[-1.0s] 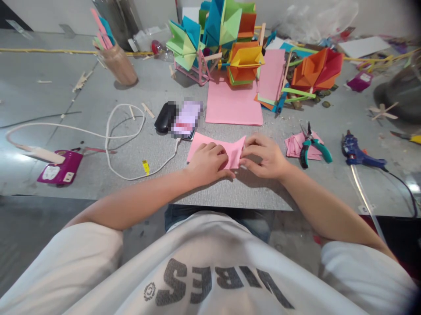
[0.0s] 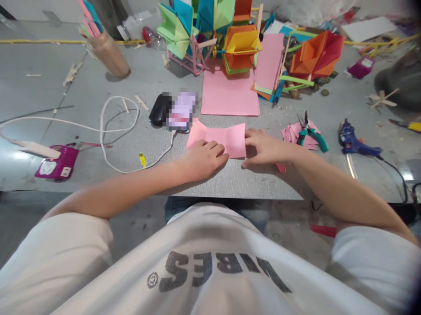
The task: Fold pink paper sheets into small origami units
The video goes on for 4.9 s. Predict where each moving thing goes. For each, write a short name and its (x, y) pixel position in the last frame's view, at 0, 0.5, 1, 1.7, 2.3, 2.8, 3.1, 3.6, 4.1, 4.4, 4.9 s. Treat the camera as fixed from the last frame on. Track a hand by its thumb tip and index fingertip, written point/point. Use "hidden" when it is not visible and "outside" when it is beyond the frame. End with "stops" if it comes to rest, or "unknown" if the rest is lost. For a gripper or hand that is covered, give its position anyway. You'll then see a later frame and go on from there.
left hand: (221, 162)/(222, 158) (225, 182)/(229, 160) (224, 180)/(232, 160) (225, 180)/(233, 158) (222, 177)/(229, 155) (223, 178)/(224, 156) (224, 179)/(226, 151) (223, 178)/(221, 146) (223, 178)/(218, 145) (224, 178)/(228, 154) (224, 177)/(233, 161)
right hand: (239, 167)/(234, 156) (238, 162)/(244, 160) (236, 158)/(246, 157) (231, 151)/(227, 146) (226, 150)/(222, 147) (226, 151)/(224, 143) (227, 153)/(228, 144) (234, 153)/(236, 143) (238, 143)/(233, 143) (239, 147)/(229, 151) (239, 147)/(226, 144)

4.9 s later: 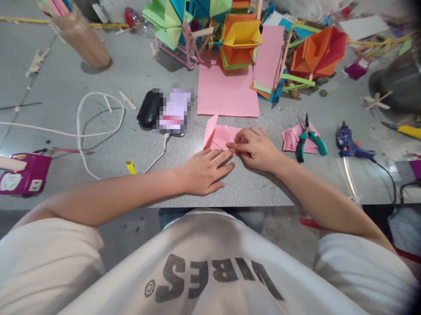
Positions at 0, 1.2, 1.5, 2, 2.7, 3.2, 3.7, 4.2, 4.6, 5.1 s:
folded pink paper sheet: (220, 138) (219, 139) (231, 140) (234, 163) (233, 170) (233, 167) (235, 170) (237, 173) stops
left hand: (223, 183)/(232, 165) (218, 157)/(216, 154) (222, 143)/(215, 146) (214, 162)/(212, 155) (216, 175)/(216, 167) (220, 177)/(217, 169) (217, 183)/(217, 174) (217, 184)/(213, 174) (222, 186)/(212, 175) (220, 181)/(212, 174)
right hand: (237, 150)/(224, 147) (233, 156)/(234, 154) (241, 146)/(252, 111) (232, 157)/(233, 135) (231, 168)/(230, 172) (229, 164)/(228, 164) (228, 162)/(230, 167) (226, 170)/(225, 154) (223, 161)/(231, 162) (226, 163)/(238, 162)

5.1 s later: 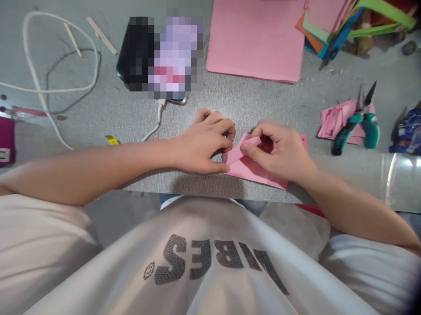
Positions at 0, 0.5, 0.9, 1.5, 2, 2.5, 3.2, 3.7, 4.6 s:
folded pink paper sheet: (253, 162) (255, 163) (255, 158) (254, 133) (255, 126) (252, 118) (243, 119) (238, 113) (257, 129)
left hand: (228, 168)/(219, 159) (229, 171)/(219, 163) (230, 175)/(224, 162) (235, 170)/(225, 157) (241, 167)/(228, 153) (242, 159)/(234, 149) (242, 170)/(231, 152) (244, 165)/(242, 148) unknown
right hand: (239, 148)/(255, 149) (238, 149)/(256, 153) (240, 136)/(251, 142) (229, 168)/(238, 166) (231, 165)/(234, 162) (232, 155)/(239, 151) (240, 155)/(239, 156) (245, 156)/(239, 158) (237, 156)/(243, 151)

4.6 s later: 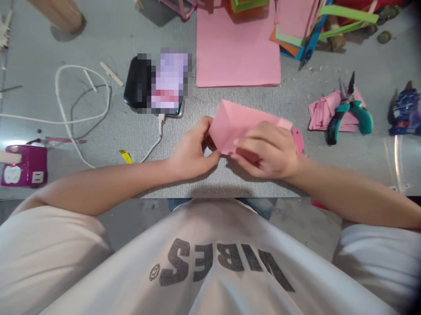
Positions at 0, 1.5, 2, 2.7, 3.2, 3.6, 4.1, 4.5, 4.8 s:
folded pink paper sheet: (245, 129) (236, 143) (246, 151) (241, 147) (246, 157) (243, 175) (239, 167) (237, 170) (243, 153)
right hand: (231, 156)/(235, 150) (236, 149)/(238, 140) (252, 140)/(248, 141) (238, 136)/(246, 122) (249, 156)/(251, 149) (246, 169)/(243, 161) (246, 165)/(242, 158) (249, 157)/(244, 150) (245, 154)/(246, 156)

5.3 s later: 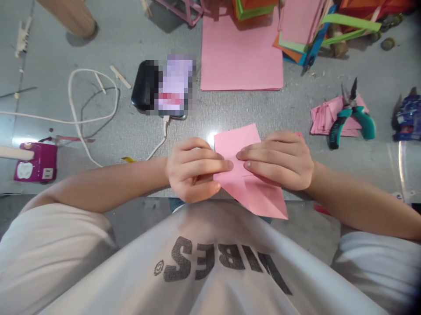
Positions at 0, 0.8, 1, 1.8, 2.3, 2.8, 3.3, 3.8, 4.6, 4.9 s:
folded pink paper sheet: (247, 171) (255, 176) (251, 154) (255, 151) (249, 142) (250, 139) (245, 149) (250, 158) stops
left hand: (215, 182)/(215, 178) (223, 180)/(219, 169) (227, 173)/(229, 144) (227, 154)/(215, 148) (228, 164)/(218, 158) (228, 162)/(218, 158) (227, 158)/(223, 155) (229, 161)/(229, 155) (233, 159)/(230, 154) (233, 159)/(230, 154)
right hand: (251, 168)/(244, 174) (264, 175)/(258, 181) (253, 155)/(262, 123) (249, 142)/(255, 124) (236, 164)/(232, 164) (245, 166)/(229, 172) (238, 150)/(235, 146) (239, 155)/(246, 154) (239, 150)/(239, 150) (239, 150)/(239, 152)

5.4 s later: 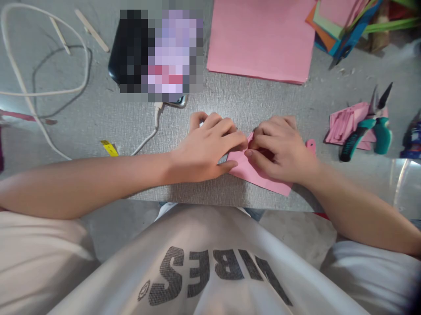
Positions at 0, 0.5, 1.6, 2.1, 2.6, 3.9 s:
folded pink paper sheet: (258, 166) (262, 168) (264, 178) (256, 185) (246, 186) (257, 200)
left hand: (236, 160)/(239, 151) (234, 161)/(234, 158) (238, 165)/(237, 155) (234, 162)/(235, 147) (225, 185)/(248, 186) (223, 191)/(261, 213)
right hand: (248, 149)/(255, 155) (251, 145)/(241, 144) (247, 167)/(258, 166) (249, 175)/(247, 169) (264, 192)/(258, 197) (252, 190)/(262, 196)

